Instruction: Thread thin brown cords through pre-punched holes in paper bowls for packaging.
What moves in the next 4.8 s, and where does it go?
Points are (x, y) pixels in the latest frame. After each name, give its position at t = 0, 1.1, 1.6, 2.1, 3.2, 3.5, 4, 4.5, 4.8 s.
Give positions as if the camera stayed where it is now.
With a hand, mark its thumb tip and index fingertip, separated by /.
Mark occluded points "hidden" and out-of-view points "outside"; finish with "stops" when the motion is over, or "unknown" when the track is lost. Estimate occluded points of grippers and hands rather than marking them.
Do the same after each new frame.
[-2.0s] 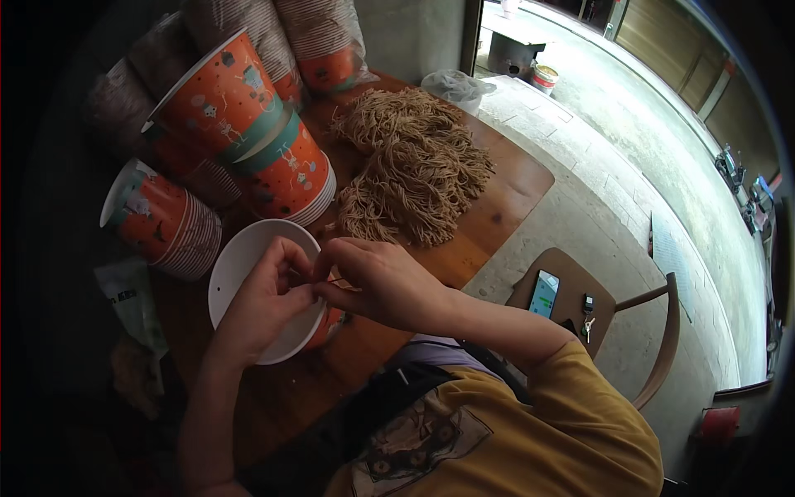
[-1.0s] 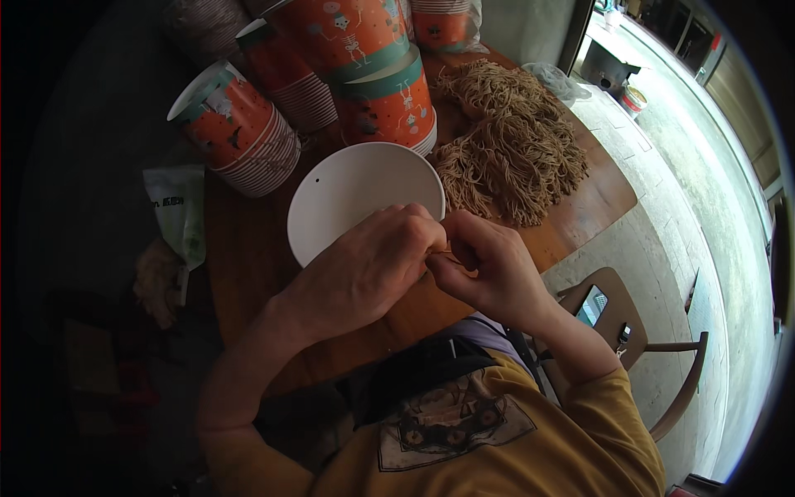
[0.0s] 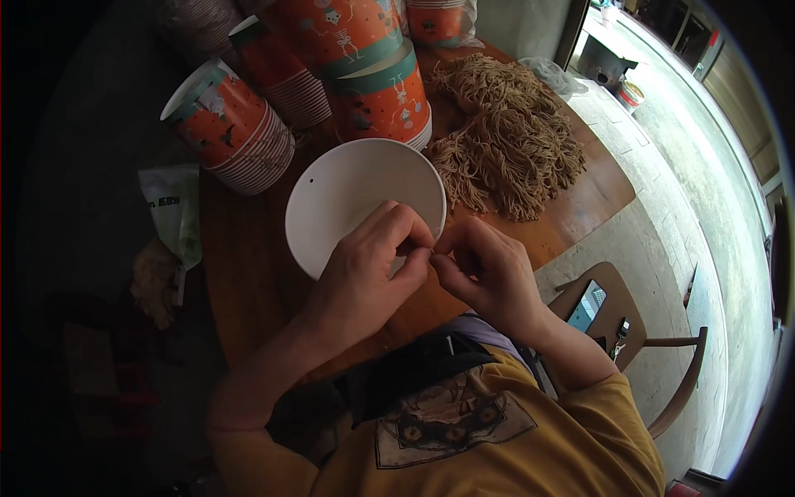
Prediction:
thin brown cord: (432, 251) (431, 251) (432, 243) (437, 248) (443, 246) (445, 249) (440, 254) (440, 257) (448, 255)
left hand: (420, 251)/(422, 242) (421, 248)/(419, 248) (426, 234)/(429, 245) (426, 237)/(429, 247) (434, 237)/(434, 247) (436, 236)/(436, 247) (431, 239)/(434, 250) (427, 236)/(433, 247) (434, 247)/(428, 254)
right hand: (439, 266)/(447, 250) (441, 262)/(448, 248) (452, 259)/(442, 250) (452, 241)/(442, 240) (453, 243)/(456, 242) (465, 247)/(463, 246) (442, 273)/(454, 249) (446, 269)/(453, 261) (444, 270)/(451, 261)

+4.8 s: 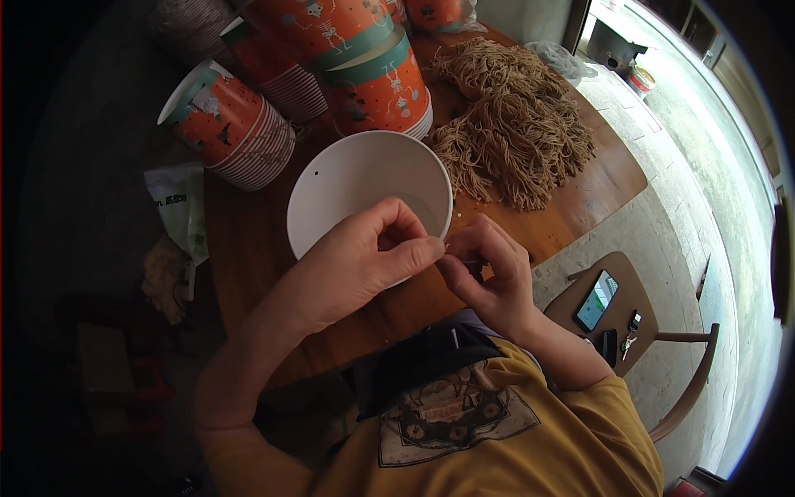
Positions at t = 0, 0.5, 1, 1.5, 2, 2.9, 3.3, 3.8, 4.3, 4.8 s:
left hand: (428, 241)/(424, 248) (433, 232)/(432, 249) (429, 235)/(421, 242) (427, 244)/(426, 250) (423, 232)/(423, 241) (421, 235)/(419, 221) (432, 242)/(426, 232) (433, 234)/(429, 236) (427, 234)/(430, 236) (429, 243)/(424, 241)
right hand: (442, 263)/(448, 254) (445, 266)/(454, 247) (443, 263)/(452, 251) (442, 262)/(449, 252) (443, 258)/(451, 248) (443, 252)/(451, 244) (447, 250)/(451, 242) stops

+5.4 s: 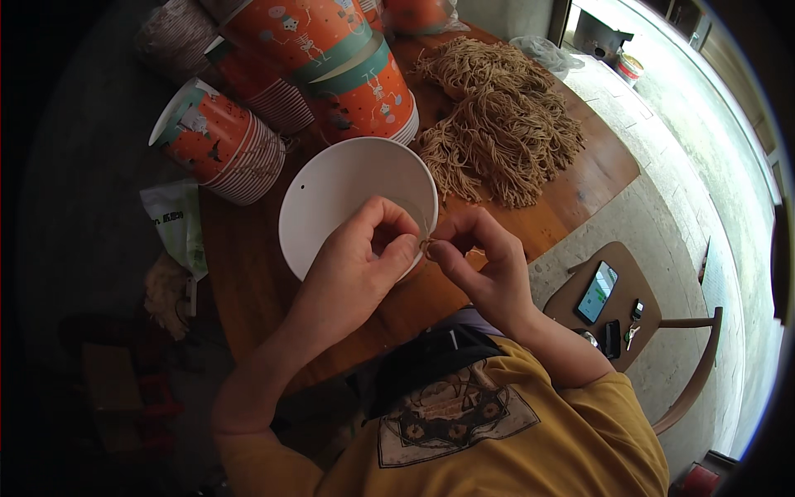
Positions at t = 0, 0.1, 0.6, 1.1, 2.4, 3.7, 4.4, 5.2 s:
thin brown cord: (425, 244) (426, 244) (430, 246) (432, 250) (428, 250) (426, 250) (426, 264) (426, 245)
left hand: (414, 240)/(412, 239) (414, 243)/(408, 236) (421, 246)/(409, 239) (426, 247)/(419, 249) (418, 232)/(417, 237) (417, 236)/(415, 241) (405, 271)/(408, 263) (404, 225)/(420, 208)
right hand: (434, 251)/(442, 240) (434, 250)/(442, 240) (435, 253)/(443, 242) (441, 250)/(446, 241) (444, 245)/(442, 238) (433, 255)/(439, 245) (441, 260)/(446, 250) (438, 228)/(434, 222)

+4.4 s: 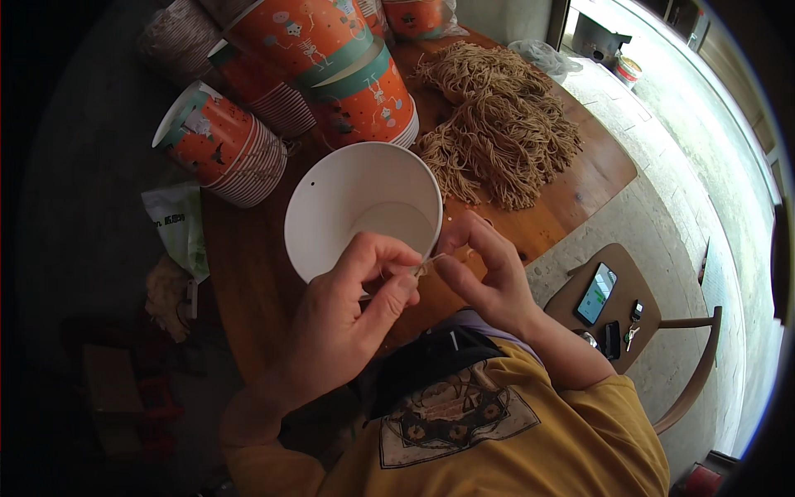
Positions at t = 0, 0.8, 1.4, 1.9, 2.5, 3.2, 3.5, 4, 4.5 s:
orange paper bowl with white interior: (363, 219) (363, 219) (362, 220) (359, 227) (359, 229) (365, 236) (367, 236) (369, 236) (373, 235)
thin brown cord: (425, 265) (425, 246) (431, 244) (437, 245) (431, 250) (447, 245) (441, 243) (446, 243) (448, 249)
left hand: (404, 271)/(407, 263) (404, 227)/(419, 210) (420, 243)/(423, 241) (423, 245)/(422, 249) (422, 246)/(424, 252) (435, 239)/(436, 241) (433, 240)/(440, 238) (434, 259)/(443, 249) (434, 265)/(440, 259)
right hand: (439, 261)/(444, 251) (436, 230)/(433, 224) (440, 227)/(437, 223) (465, 235)/(456, 238) (439, 261)/(450, 250) (467, 207)/(462, 223) (433, 198)/(439, 213) (443, 206)/(449, 219) (453, 206)/(451, 221)

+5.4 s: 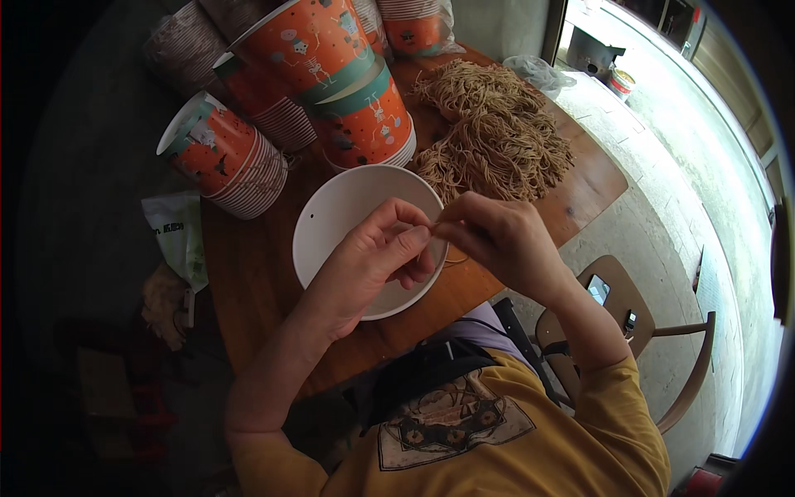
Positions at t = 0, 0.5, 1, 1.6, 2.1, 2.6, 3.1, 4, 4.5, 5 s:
thin brown cord: (436, 236) (433, 244) (438, 234) (440, 218) (441, 231) (441, 224) (444, 222) (440, 231) (440, 245) (434, 241)
left hand: (420, 226)/(426, 230) (427, 247)/(416, 229) (422, 240)/(423, 231) (411, 228)/(422, 223) (443, 238)/(448, 237) (440, 228)/(447, 232) (438, 229)/(446, 233) (433, 234)/(444, 230) (434, 243)/(430, 222) (437, 250)/(431, 217)
right hand: (447, 230)/(451, 218) (450, 247)/(436, 217) (459, 228)/(465, 217) (476, 207)/(483, 196) (424, 201)/(420, 193) (456, 249)/(460, 234) (456, 250)/(461, 235) (437, 277)/(444, 266) (455, 239)/(457, 227) (456, 242)/(459, 227)

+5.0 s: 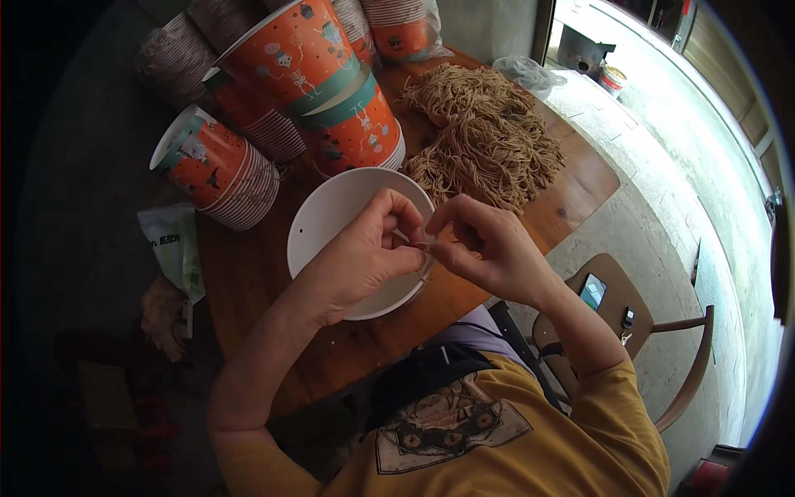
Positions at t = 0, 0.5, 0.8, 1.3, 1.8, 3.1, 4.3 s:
left hand: (425, 258)/(419, 225) (425, 261)/(426, 217) (420, 267)/(420, 244) (417, 248)/(411, 241) (428, 243)/(423, 228) (424, 240)/(423, 237) (423, 256)/(424, 240)
right hand: (444, 250)/(447, 235) (437, 255)/(442, 243) (435, 257)/(439, 244) (436, 254)/(439, 239) (448, 254)/(454, 240) (457, 265)/(462, 254) (445, 261)/(456, 252)

